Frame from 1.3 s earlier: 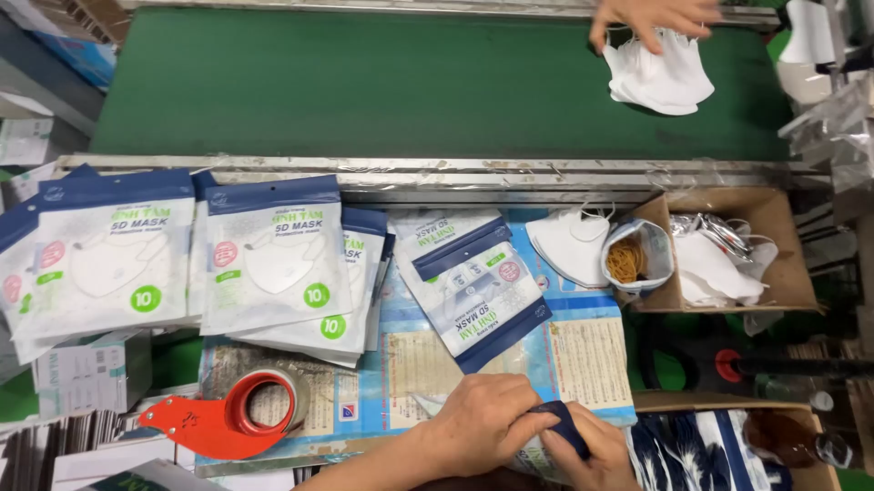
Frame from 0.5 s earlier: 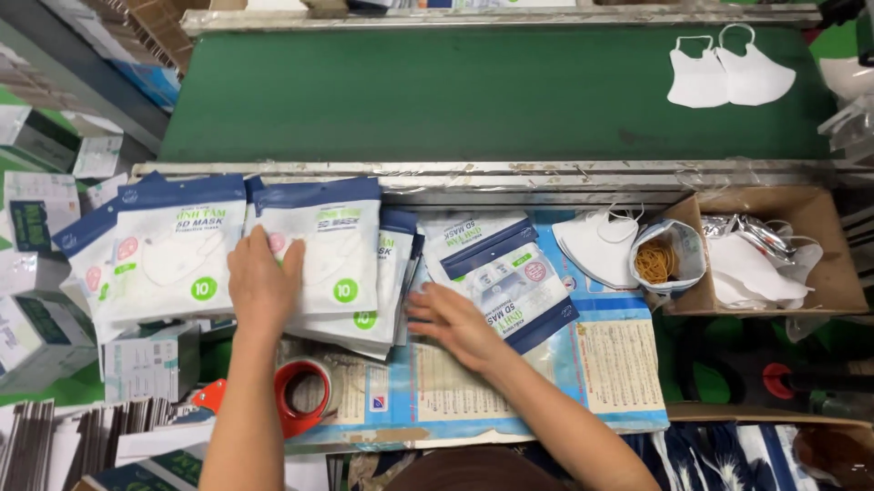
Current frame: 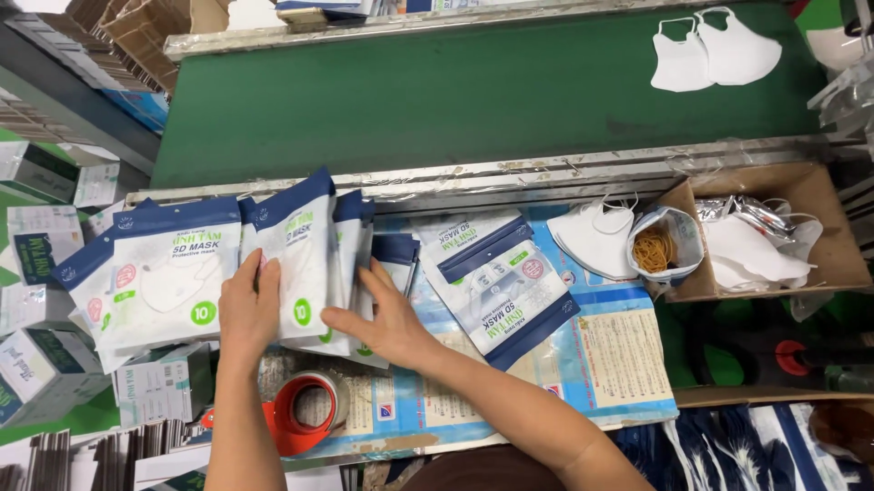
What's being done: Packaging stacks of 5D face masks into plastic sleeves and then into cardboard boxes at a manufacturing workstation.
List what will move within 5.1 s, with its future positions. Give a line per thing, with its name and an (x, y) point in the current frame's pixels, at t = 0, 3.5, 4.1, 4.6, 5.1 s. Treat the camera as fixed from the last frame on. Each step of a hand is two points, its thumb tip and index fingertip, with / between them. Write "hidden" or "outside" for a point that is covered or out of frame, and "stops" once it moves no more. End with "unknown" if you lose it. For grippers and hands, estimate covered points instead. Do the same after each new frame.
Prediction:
stack of white masks: (714, 57) (714, 57) (625, 45) (476, 281) (562, 405)
right hand: (327, 317)/(354, 264) (472, 160)/(483, 126) (571, 86)/(625, 34) (532, 296)/(521, 267) (538, 429)/(530, 366)

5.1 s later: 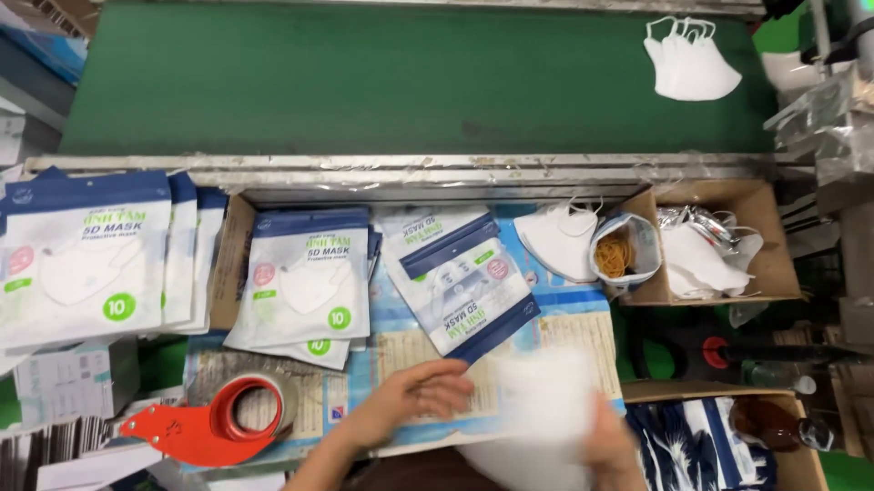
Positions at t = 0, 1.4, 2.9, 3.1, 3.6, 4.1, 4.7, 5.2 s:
stack of filled mask pouches: (307, 286) (307, 286) (307, 286) (307, 286) (307, 286) (307, 286) (414, 370) (432, 361)
stack of white masks: (533, 416) (545, 354) hidden hidden hidden hidden hidden hidden
5D mask pouch: (464, 280) (468, 292) (517, 427) (521, 430) (504, 414) (323, 287) (420, 398) (433, 390)
left hand: (409, 395)/(462, 368) (442, 258)/(441, 253) (529, 431)/(521, 406) (525, 414)/(521, 406) (479, 366)/(470, 359) (306, 276)/(261, 249) (378, 407)/(326, 317) (400, 387)/(400, 350)
right hand: (508, 439)/(501, 375) (516, 367)/(513, 350) (543, 428)/(536, 404) (525, 423)/(528, 409) (545, 440)/(540, 422) (409, 322)/(408, 303) (444, 420)/(482, 341) (481, 426)/(485, 367)

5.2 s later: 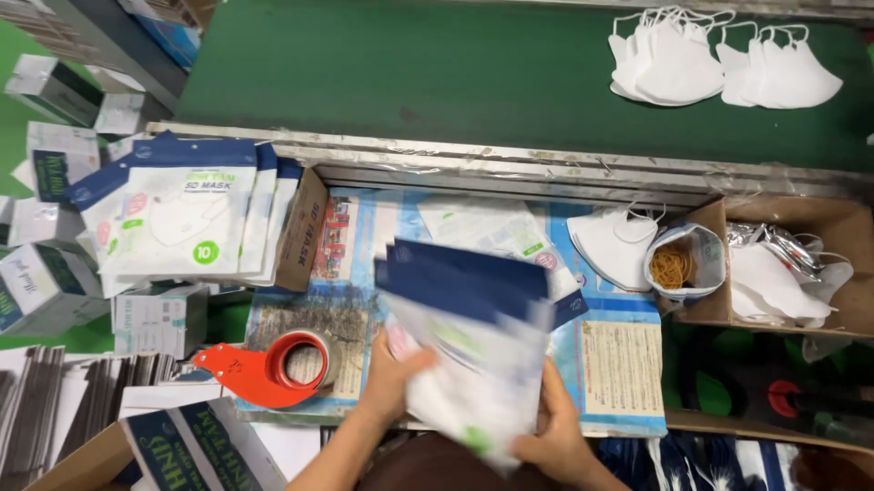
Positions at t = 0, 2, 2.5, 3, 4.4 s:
stack of white masks: (666, 65) (519, 168) (505, 376) (509, 379) (628, 342)
left hand: (434, 356)/(437, 324) (427, 298)/(393, 236) (478, 369)/(484, 318) (494, 409)/(499, 384) (530, 324)/(530, 322)
right hand: (508, 411)/(519, 356) (557, 200)/(558, 167) (503, 397)/(507, 360) (520, 405)/(531, 363) (591, 343)/(599, 323)

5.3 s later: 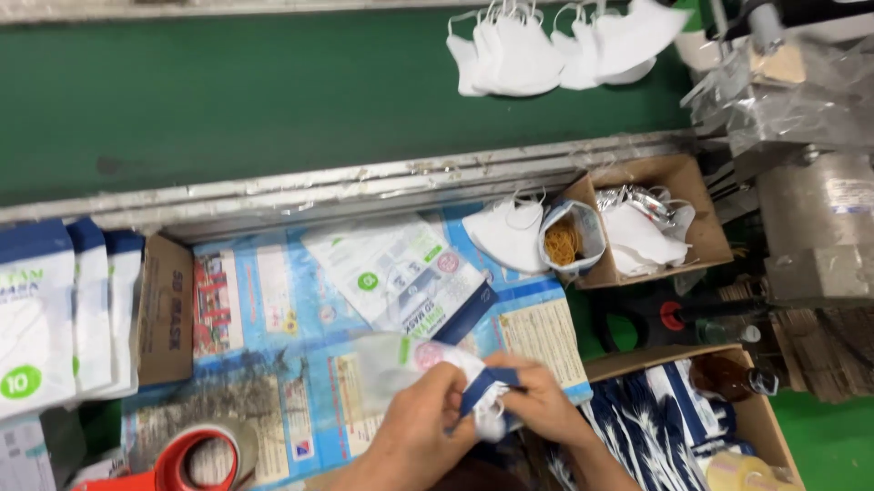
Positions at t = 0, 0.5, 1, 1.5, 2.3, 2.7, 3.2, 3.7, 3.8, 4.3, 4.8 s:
5D mask pouch: (430, 379) (473, 404) (440, 400) (262, 328) stops
stack of white masks: (505, 57) (505, 57) (505, 57) (505, 57) (427, 348) (454, 405) (484, 417) (535, 339) (534, 331) (500, 338) (495, 384)
5D mask pouch: (407, 280) (407, 280) (407, 280) (407, 280) (407, 280) (407, 280) (407, 280) (403, 288) (398, 278) (414, 312) (432, 358)
left hand: (479, 418)/(467, 397) (476, 402)/(469, 387) (425, 367)/(422, 362) (254, 322)/(218, 299) (424, 365)/(418, 335) (439, 417)/(437, 393) (454, 433)/(458, 410) (452, 344)/(451, 334) (451, 338)/(447, 328) (432, 320)/(428, 321) (478, 411)/(467, 389)
right hand: (477, 403)/(466, 385) (498, 397)/(496, 371) (497, 413)/(496, 398) (375, 191)/(386, 123) (446, 410)/(439, 319) (461, 415)/(453, 386) (480, 401)/(473, 377) (513, 345)/(504, 330) (509, 348)/(503, 330) (471, 352)/(469, 333) (468, 405)/(464, 379)

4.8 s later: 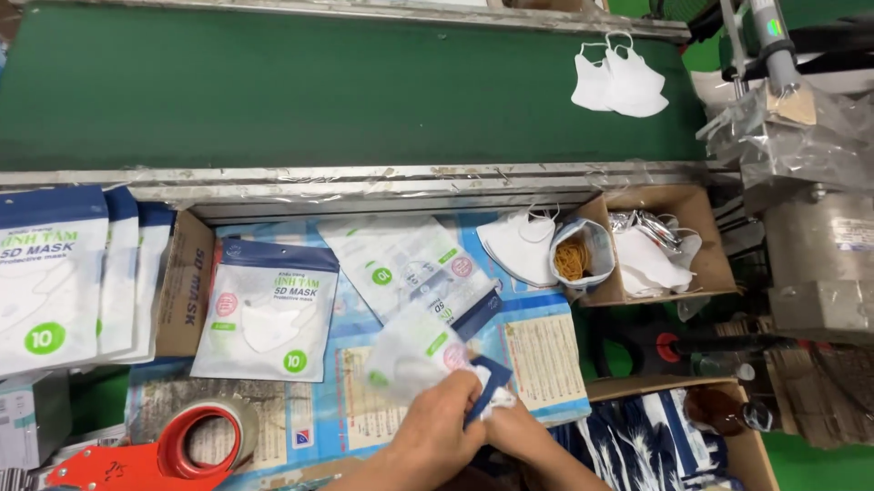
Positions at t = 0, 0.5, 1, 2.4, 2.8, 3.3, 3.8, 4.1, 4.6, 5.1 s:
5D mask pouch: (437, 361) (443, 421) (442, 400) (273, 304) stops
red tape dispenser: (171, 453) (171, 453) (171, 453) (171, 453) (171, 453) (166, 466) outside outside outside outside
left hand: (479, 417)/(470, 394) (477, 406)/(471, 365) (429, 377)/(417, 375) outside outside outside outside outside outside outside
right hand: (466, 414)/(464, 388) (472, 417)/(467, 407) (489, 415)/(484, 395) outside outside outside/(184, 470) outside outside outside outside

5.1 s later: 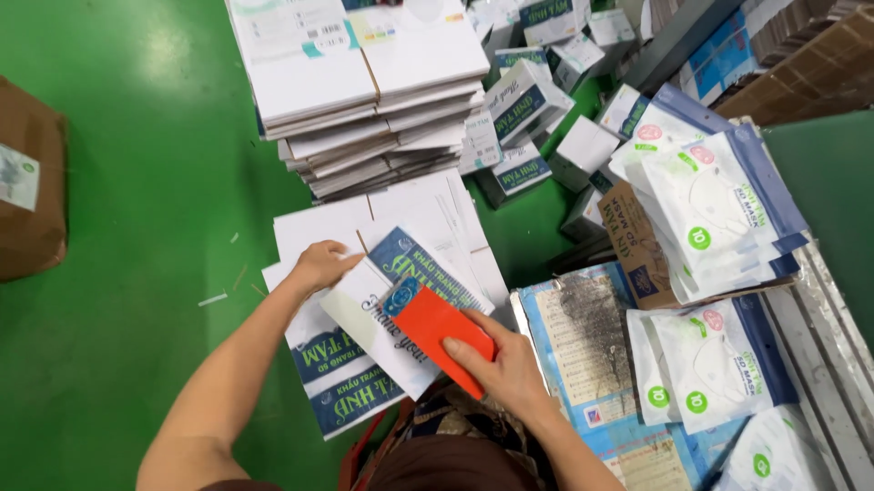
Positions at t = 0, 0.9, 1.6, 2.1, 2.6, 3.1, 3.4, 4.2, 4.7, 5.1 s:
red tape dispenser: (437, 331) (504, 358) (610, 325) (601, 328) stops
white and navy mask box: (406, 311) (363, 308) hidden hidden hidden hidden hidden hidden hidden hidden
white and navy mask box: (344, 352) (344, 352) (344, 352) (396, 326) (399, 359) (438, 384) (439, 359) (419, 393) (413, 349) (422, 331)
left hand: (356, 257)/(342, 249) (311, 285)/(315, 295) (426, 240)/(409, 212) (344, 285)/(327, 267) (313, 324)/(305, 294) (455, 351)/(447, 316) (446, 347)/(455, 314) (410, 236)/(397, 213) (459, 312)/(471, 286) (400, 332)/(351, 284)
right hand: (448, 346)/(465, 313) (496, 376)/(516, 340) (565, 372)/(591, 342) (444, 414)/(447, 387) (471, 428)/(469, 387) (474, 259)/(514, 206) (503, 271)/(524, 219) (453, 368)/(447, 305) (487, 350)/(482, 313) (475, 327)/(512, 278)

